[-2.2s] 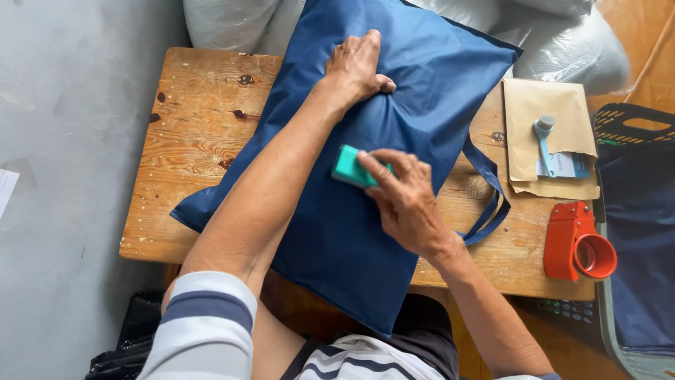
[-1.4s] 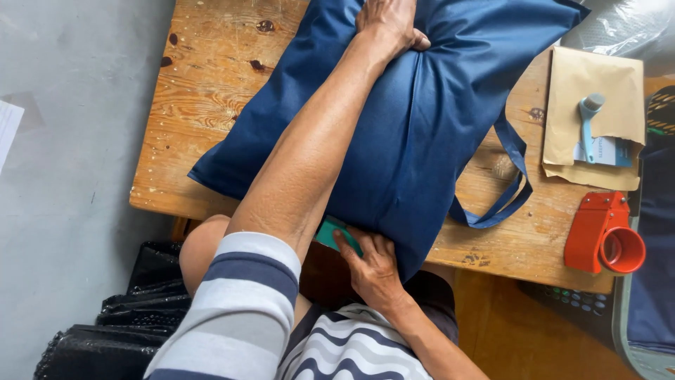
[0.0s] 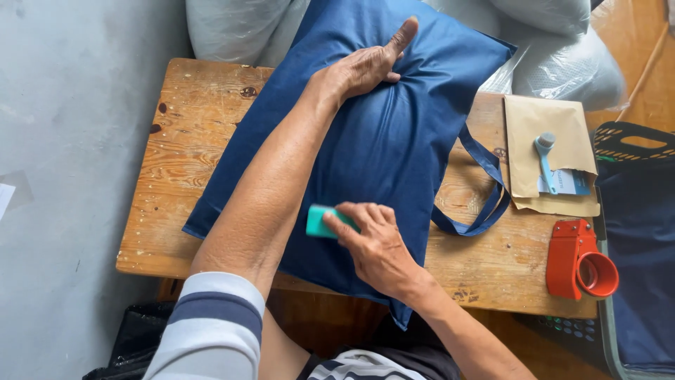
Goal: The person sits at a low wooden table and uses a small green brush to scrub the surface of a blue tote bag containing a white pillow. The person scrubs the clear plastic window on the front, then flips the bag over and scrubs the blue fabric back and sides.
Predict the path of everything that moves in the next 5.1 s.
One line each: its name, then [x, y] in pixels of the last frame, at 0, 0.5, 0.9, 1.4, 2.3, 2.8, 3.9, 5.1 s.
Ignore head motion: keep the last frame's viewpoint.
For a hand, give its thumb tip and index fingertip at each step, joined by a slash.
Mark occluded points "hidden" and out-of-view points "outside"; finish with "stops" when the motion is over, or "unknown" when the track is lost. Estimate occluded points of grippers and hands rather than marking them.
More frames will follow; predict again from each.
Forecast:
blue tote bag with pillow inside: [359, 137] [349, 151] [348, 142] [356, 142] [355, 140] [350, 146] [357, 146] [347, 147]
small green scrub brush: [330, 222] [453, 132] [403, 154] [387, 53] [348, 71] [332, 52] [308, 55] [312, 83]
left hand: [412, 19]/[402, 49] [384, 245]/[368, 218] [327, 214]/[303, 231] [338, 198]/[340, 212] [344, 201]/[332, 212] [338, 206]/[337, 208] [362, 207]/[349, 243] [248, 203]/[222, 223]
right hand: [350, 235]/[327, 214] [450, 151]/[462, 120] [399, 167]/[410, 138] [395, 75]/[393, 39] [355, 93]/[353, 66] [343, 71]/[335, 40] [316, 71]/[309, 44] [321, 99]/[314, 71]

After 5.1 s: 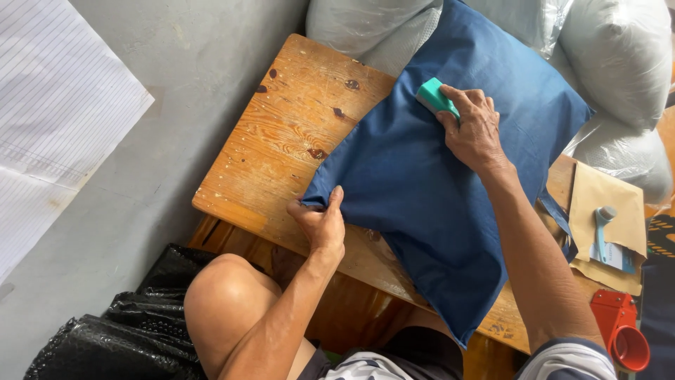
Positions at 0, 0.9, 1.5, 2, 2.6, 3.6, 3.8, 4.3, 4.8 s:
blue tote bag with pillow inside: [451, 164] [453, 161] [468, 159] [478, 168] [463, 167] [462, 162] [464, 161] [455, 166] [451, 162]
small green scrub brush: [437, 98] [419, 73] [362, 196] [430, 156] [422, 124] [372, 187] [374, 216] [420, 193] [476, 214]
left hand: [339, 186]/[303, 196] [330, 194]/[317, 200] [335, 202]/[311, 205] [420, 119]/[396, 126] [445, 85]/[433, 83] [441, 82]/[428, 82] [440, 77]/[431, 82] [434, 76]/[425, 82] [519, 146]/[511, 98]
right hand: [439, 115]/[443, 88] [419, 91]/[423, 78] [368, 208]/[363, 190] [428, 173]/[443, 143] [434, 136]/[420, 119] [380, 198]/[366, 177] [386, 232]/[372, 210] [425, 209]/[427, 184] [473, 233]/[490, 208]

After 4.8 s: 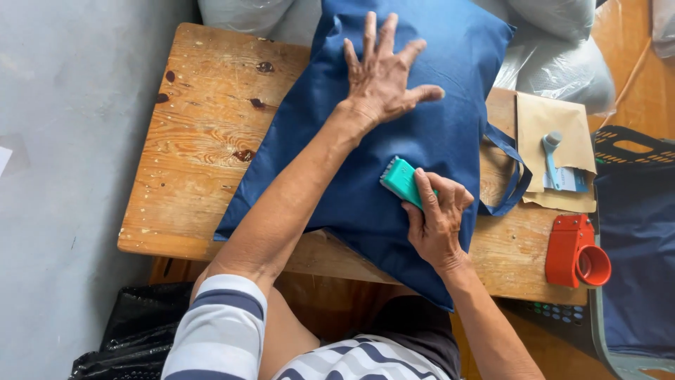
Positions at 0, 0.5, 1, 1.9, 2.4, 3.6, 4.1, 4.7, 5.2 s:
blue tote bag with pillow inside: [382, 127] [376, 123] [388, 129] [389, 125] [397, 122] [394, 120] [409, 123] [385, 130] [395, 135]
small green scrub brush: [406, 183] [380, 234] [331, 213] [453, 192] [453, 249] [488, 138] [523, 155] [450, 192] [465, 183]
left hand: [442, 94]/[423, 43] [434, 91]/[423, 41] [438, 61]/[414, 36] [442, 99]/[426, 47] [448, 110]/[423, 48] [303, 88]/[284, 99] [350, 100]/[308, 34] [451, 164]/[470, 140] [449, 150]/[468, 122]
right hand: [408, 202]/[418, 173] [400, 242]/[383, 224] [343, 213]/[331, 195] [462, 207]/[465, 181] [458, 264]/[466, 234] [460, 148]/[488, 129] [490, 158]/[522, 157] [435, 198]/[457, 175] [464, 193]/[471, 165]

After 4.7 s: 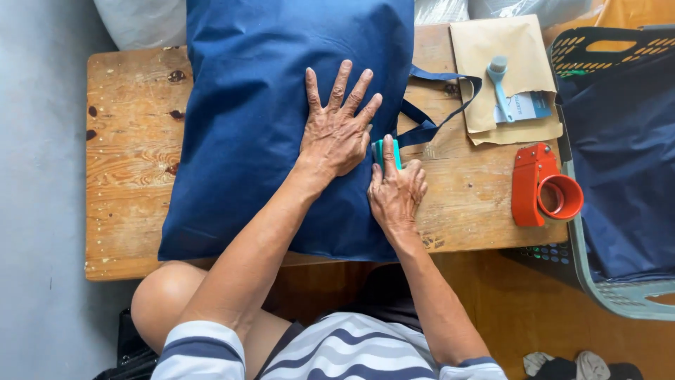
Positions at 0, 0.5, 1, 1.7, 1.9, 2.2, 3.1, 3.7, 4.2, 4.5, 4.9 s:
blue tote bag with pillow inside: [290, 111] [297, 113] [293, 112] [292, 117] [291, 110] [282, 93] [285, 120] [282, 122] [287, 116] [281, 120] [279, 123]
small green scrub brush: [387, 155] [381, 145] [411, 217] [389, 233] [353, 229] [344, 188] [408, 252] [392, 237] [344, 225] [346, 250] [309, 218]
left hand: [369, 128]/[384, 97] [360, 114]/[369, 78] [372, 126]/[375, 87] [370, 122]/[370, 88] [340, 161]/[323, 105] [335, 152]/[310, 86] [350, 181]/[325, 97] [344, 159]/[324, 96] [333, 148]/[327, 100] [327, 145]/[322, 98] [315, 141]/[321, 100]
right hand: [374, 166]/[389, 136] [387, 156]/[377, 126] [431, 219]/[406, 211] [399, 245]/[388, 221] [353, 244]/[352, 214] [344, 203]/[342, 171] [419, 262]/[398, 237] [407, 248]/[386, 221] [354, 236]/[339, 214] [353, 262]/[342, 230] [320, 226]/[306, 207]

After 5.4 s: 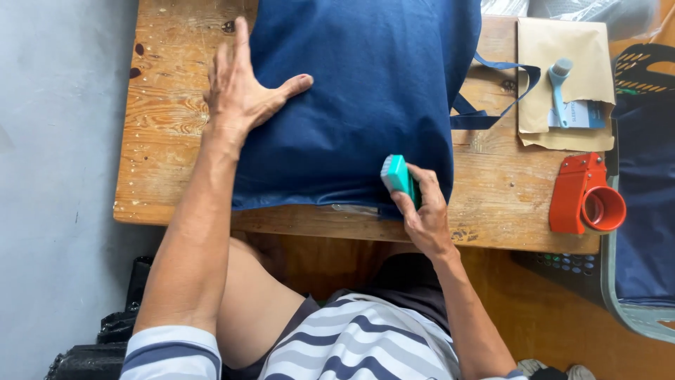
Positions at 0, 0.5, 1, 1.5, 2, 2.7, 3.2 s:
blue tote bag with pillow inside: [353, 74] [372, 64] [376, 73] [374, 79] [373, 82] [367, 81] [361, 87]
small green scrub brush: [400, 180] [436, 151] [371, 208] [401, 153] [370, 206] [326, 174] [323, 238]
left hand: [309, 77]/[236, 16] [340, 86]/[263, 52] [372, 108]/[362, 55] [379, 118]/[393, 81] [378, 127]/[389, 81] [367, 97]/[381, 76] [344, 77]/[376, 83]
right hand: [397, 191]/[406, 165] [431, 164]/[451, 129] [381, 222]/[373, 197] [400, 164]/[412, 143] [377, 220]/[365, 193] [340, 182]/[327, 168] [331, 250]/[318, 225]

